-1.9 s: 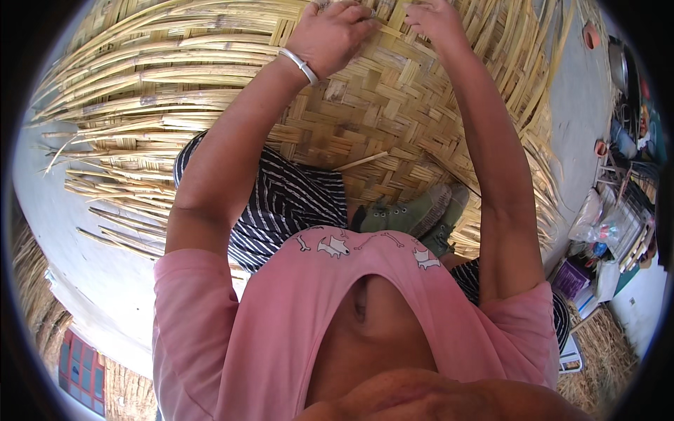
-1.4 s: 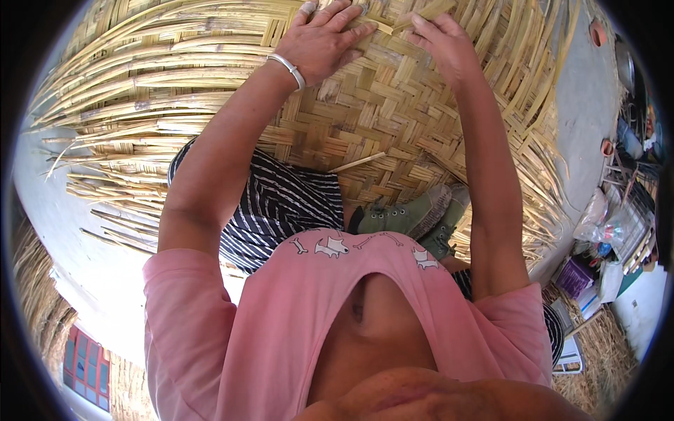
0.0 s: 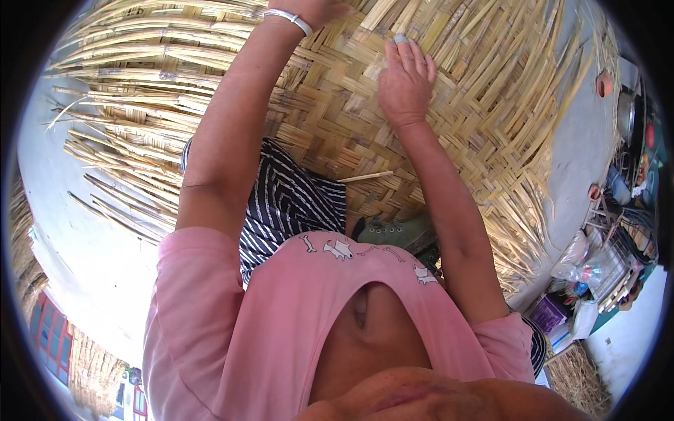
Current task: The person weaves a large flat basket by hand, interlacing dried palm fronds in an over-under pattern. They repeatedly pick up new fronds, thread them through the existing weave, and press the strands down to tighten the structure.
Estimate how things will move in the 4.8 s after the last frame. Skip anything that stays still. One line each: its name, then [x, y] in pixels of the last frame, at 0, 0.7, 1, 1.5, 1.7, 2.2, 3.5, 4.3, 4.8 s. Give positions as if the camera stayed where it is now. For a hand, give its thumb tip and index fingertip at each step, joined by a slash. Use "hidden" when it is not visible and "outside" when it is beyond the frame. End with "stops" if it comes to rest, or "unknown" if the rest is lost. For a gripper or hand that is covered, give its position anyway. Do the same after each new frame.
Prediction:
long dried palm frond strip: hidden hidden hidden hidden hidden hidden [470, 333] [470, 333] [427, 344]
left hand: [340, 7]/outside [323, 20]/[317, 21] [316, 25]/[316, 17] [357, 55]/[371, 40] [393, 167]/[405, 155] [377, 181]/[382, 174] [405, 162]/[407, 156] [373, 61]/[373, 60] outside
right hand: [386, 67]/[390, 42] [385, 66]/[391, 42] [381, 63]/[384, 38] [492, 146]/[490, 132] [520, 233]/[525, 227] [474, 216]/[476, 208] [443, 232]/[450, 226] [424, 311]/[430, 316] [411, 318]/[409, 319]

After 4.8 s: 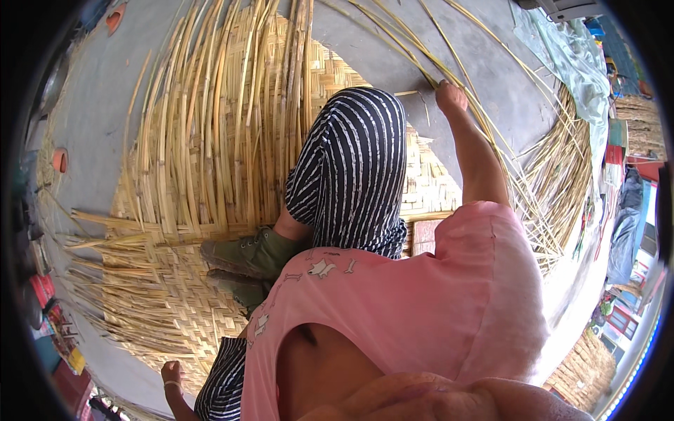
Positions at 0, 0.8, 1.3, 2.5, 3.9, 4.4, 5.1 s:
long dried palm frond strip: [448, 84] [538, 105] [318, 115] [144, 205] [178, 344] stops
left hand: [176, 360]/[176, 361] [158, 311]/[156, 311] [235, 169]/[238, 146] [150, 355]/[151, 350] [177, 350]/[176, 342] [178, 351]/[174, 342] [185, 358]/[177, 352]
right hand: [437, 87]/[443, 85] [545, 90]/[539, 92] [331, 136]/[332, 119] [119, 101]/[139, 67] [178, 331]/[176, 325] [180, 332]/[177, 328] [179, 346]/[186, 342]

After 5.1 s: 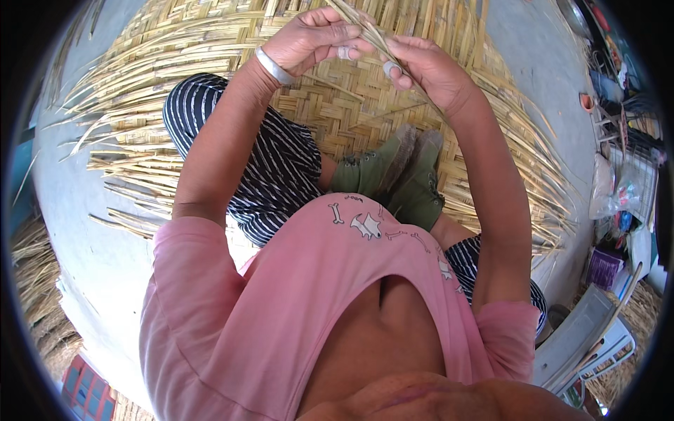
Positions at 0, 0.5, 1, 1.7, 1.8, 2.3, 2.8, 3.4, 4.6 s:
long dried palm frond strip: [369, 34] [368, 46] [351, 35] [347, 37] [339, 33] [327, 36] [322, 37] [333, 44] [334, 53]
left hand: [355, 32]/[371, 25] [360, 41]/[365, 39] [346, 27]/[346, 37] [334, 29]/[342, 35] [316, 22]/[326, 28] [271, 13]/[279, 14] [270, 25]/[270, 27] [316, 38]/[320, 38] [322, 43]/[315, 50]
right hand: [387, 43]/[377, 54] [377, 42]/[363, 47] [362, 37]/[361, 36] [357, 40]/[353, 40] [356, 41]/[352, 40] [369, 50]/[366, 59] [364, 49]/[363, 53] [355, 54]/[353, 52] [352, 59]/[357, 64]

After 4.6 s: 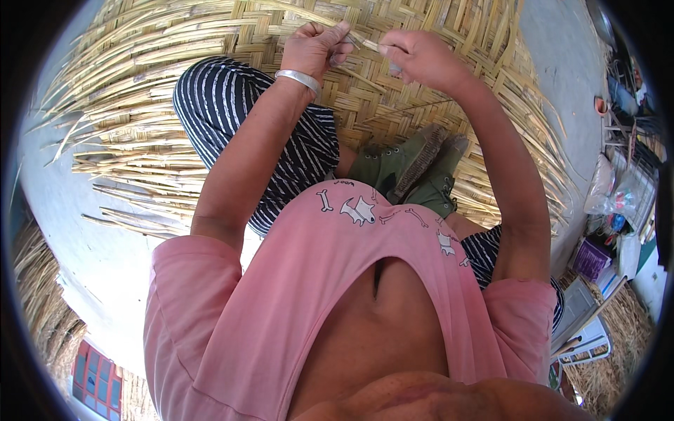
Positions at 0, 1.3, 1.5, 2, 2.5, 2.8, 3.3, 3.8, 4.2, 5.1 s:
long dried palm frond strip: [358, 38] [360, 44] [359, 40] [347, 42] [371, 53] [381, 53] [372, 50] [356, 47] [365, 51] [365, 50]
left hand: [344, 25]/[334, 32] [346, 33]/[346, 35] [335, 31]/[337, 32] [322, 27]/[318, 32] [337, 27]/[335, 30] [334, 29]/[336, 37] [334, 26]/[329, 31] [328, 25]/[319, 20] [356, 36]/[354, 38] [345, 27]/[331, 35]
right hand: [381, 50]/[383, 53] [369, 49]/[373, 51] [374, 50]/[374, 53] [373, 54]/[375, 60] [414, 76]/[412, 87] [425, 81]/[419, 91] [412, 72]/[411, 78] [381, 59]/[383, 68] [373, 50]/[370, 59] [392, 79]/[396, 74]

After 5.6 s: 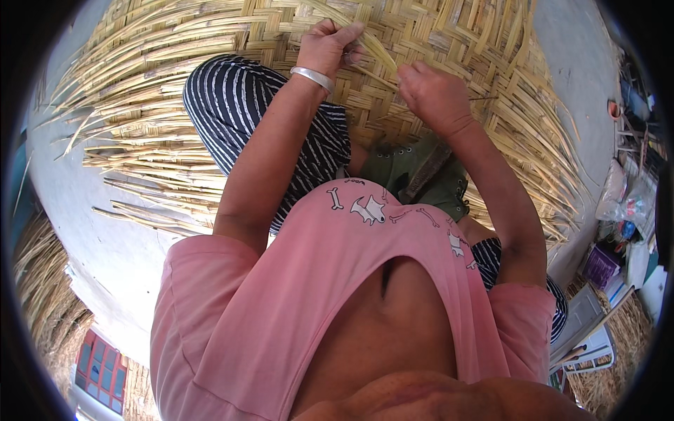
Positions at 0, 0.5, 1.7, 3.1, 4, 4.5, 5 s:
long dried palm frond strip: [377, 49] [375, 46] [382, 48] [377, 33] [358, 44] [360, 21] [375, 27]
left hand: [359, 26]/[351, 32] [356, 26]/[355, 30] [357, 19]/[351, 23] [365, 24]/[365, 25] [313, 9]/[332, 10] [341, 9]/[353, 19] [359, 17]/[355, 23]
right hand: [402, 83]/[407, 77] [394, 64]/[393, 65] [419, 78]/[423, 77] [389, 46]/[385, 56] [395, 79]/[396, 80] [376, 31]/[375, 19] [385, 32]/[382, 35]

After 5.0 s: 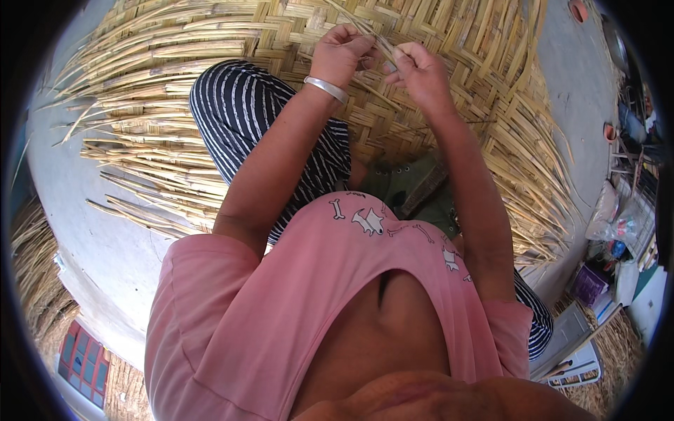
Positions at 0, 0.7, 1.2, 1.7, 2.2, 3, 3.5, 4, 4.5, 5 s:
long dried palm frond strip: [384, 46] [379, 45] [377, 42] [358, 52] [360, 57] [365, 55] [368, 59] [350, 20] stops
left hand: [370, 35]/[365, 41] [373, 40]/[371, 45] [367, 37]/[374, 42] [332, 30]/[346, 26] [312, 21]/[323, 16] [288, 11]/[305, 7] [298, 9]/[308, 10] [348, 23]/[349, 32] [344, 16]/[345, 17] [335, 8]/[334, 5]
right hand: [394, 52]/[390, 54] [377, 56]/[387, 50] [382, 52]/[386, 56] [385, 76]/[391, 82] [414, 102]/[418, 109] [453, 125]/[451, 130] [450, 124]/[450, 121] [357, 32]/[362, 19] [363, 23]/[366, 24] [362, 28]/[373, 26]

